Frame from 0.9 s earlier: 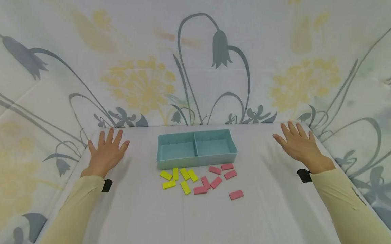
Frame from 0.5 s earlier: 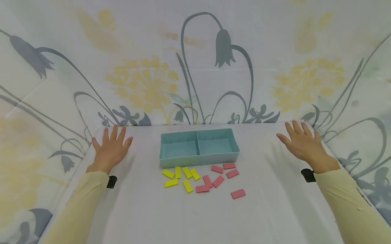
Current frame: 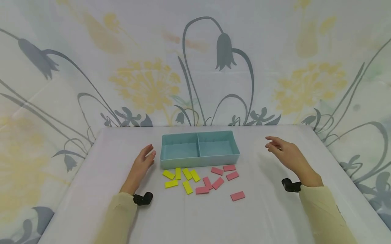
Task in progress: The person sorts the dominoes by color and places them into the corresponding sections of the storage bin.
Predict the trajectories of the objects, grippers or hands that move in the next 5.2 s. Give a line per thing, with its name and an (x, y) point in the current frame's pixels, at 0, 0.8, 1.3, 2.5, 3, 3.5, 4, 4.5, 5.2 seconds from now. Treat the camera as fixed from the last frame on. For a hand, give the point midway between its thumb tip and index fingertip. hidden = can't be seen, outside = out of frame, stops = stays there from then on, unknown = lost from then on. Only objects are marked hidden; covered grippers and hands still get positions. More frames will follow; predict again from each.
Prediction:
pink domino: (229, 167) (229, 167) (229, 167) (230, 168) (233, 165) (242, 160) (241, 160) (241, 158) (239, 154)
left hand: (155, 147) (164, 149) stops
right hand: (267, 141) (241, 162) (235, 166) (234, 169) (238, 165) (246, 156) (246, 156) (246, 155) (245, 152)

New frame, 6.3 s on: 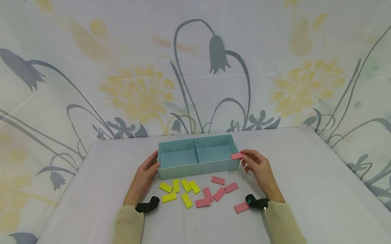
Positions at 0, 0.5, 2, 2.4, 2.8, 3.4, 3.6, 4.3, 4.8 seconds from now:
pink domino: (237, 156) (235, 154) (229, 153) (229, 152) (222, 156) stops
right hand: (244, 154) (242, 153) (233, 154) (232, 154) (232, 154) (233, 154) (233, 154) (238, 154) (240, 154)

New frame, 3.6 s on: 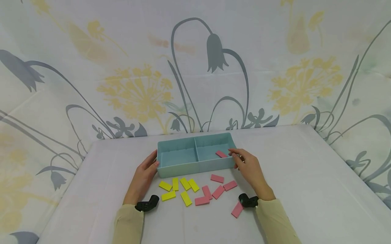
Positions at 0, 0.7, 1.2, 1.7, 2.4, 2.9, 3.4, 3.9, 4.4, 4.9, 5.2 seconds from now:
right hand: (232, 152) (237, 152) (239, 152) (239, 157) (234, 164) (230, 169) (228, 173) (227, 174) (226, 176) (222, 177) (222, 179)

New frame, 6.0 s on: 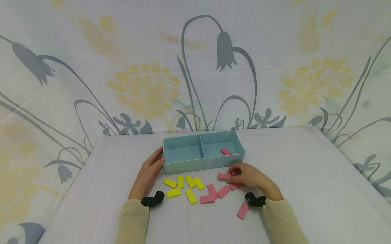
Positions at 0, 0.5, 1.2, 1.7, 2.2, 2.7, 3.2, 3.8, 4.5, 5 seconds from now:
pink domino: (224, 177) (226, 176) (229, 174) (230, 172) (231, 171) (232, 169) (232, 165) (231, 165) (231, 159) (229, 154)
right hand: (230, 177) (231, 175) (233, 170) (234, 168) (236, 167) (236, 164) (236, 160) (235, 160) (236, 156) (235, 153)

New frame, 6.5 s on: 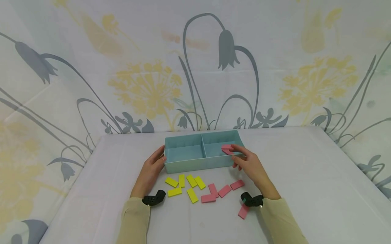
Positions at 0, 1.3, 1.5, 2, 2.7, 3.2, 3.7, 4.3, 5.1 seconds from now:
right hand: (232, 151) (232, 149) (232, 149) (232, 149) (230, 155) (220, 168) (216, 177) (213, 182) (212, 191)

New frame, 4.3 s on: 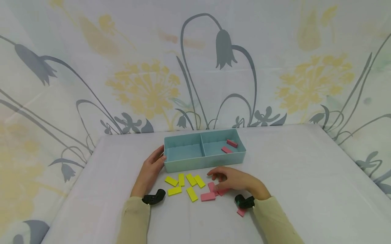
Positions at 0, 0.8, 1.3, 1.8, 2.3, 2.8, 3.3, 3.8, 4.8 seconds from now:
pink domino: (213, 188) (212, 187) (213, 186) (214, 184) (216, 183) (216, 182) (217, 181) (215, 180) (211, 165)
right hand: (212, 181) (212, 189) (213, 188) (213, 185) (214, 187) (214, 186) (214, 183) (213, 181) (211, 163)

